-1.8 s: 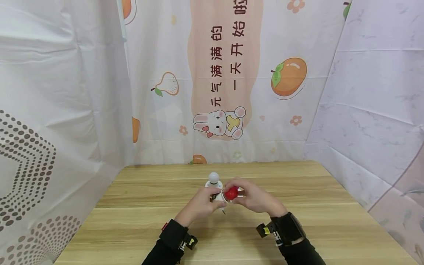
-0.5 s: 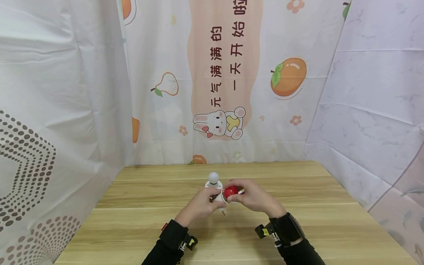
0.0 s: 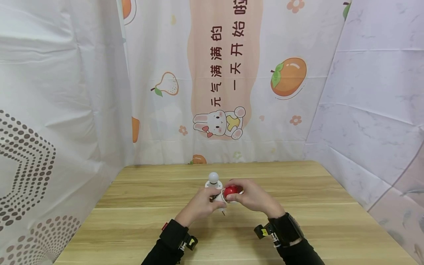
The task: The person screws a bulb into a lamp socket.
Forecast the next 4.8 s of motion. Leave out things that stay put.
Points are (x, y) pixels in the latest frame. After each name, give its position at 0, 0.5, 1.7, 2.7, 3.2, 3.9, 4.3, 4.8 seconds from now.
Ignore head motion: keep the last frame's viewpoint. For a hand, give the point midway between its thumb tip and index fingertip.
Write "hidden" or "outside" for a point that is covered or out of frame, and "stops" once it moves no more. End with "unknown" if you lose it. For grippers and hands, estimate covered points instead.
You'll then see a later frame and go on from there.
red light bulb: (231, 192) (232, 190) (222, 182) (210, 189) (209, 199) (205, 199) (200, 194) (196, 190)
white plug-in lamp socket: (220, 199) (221, 197) (218, 191) (210, 198) (209, 208) (207, 207) (201, 202) (197, 198)
left hand: (231, 204) (232, 201) (225, 191) (216, 199) (214, 208) (211, 209) (206, 204) (201, 201)
right hand: (228, 195) (229, 192) (224, 198) (219, 204) (216, 211) (214, 207) (211, 205) (206, 201)

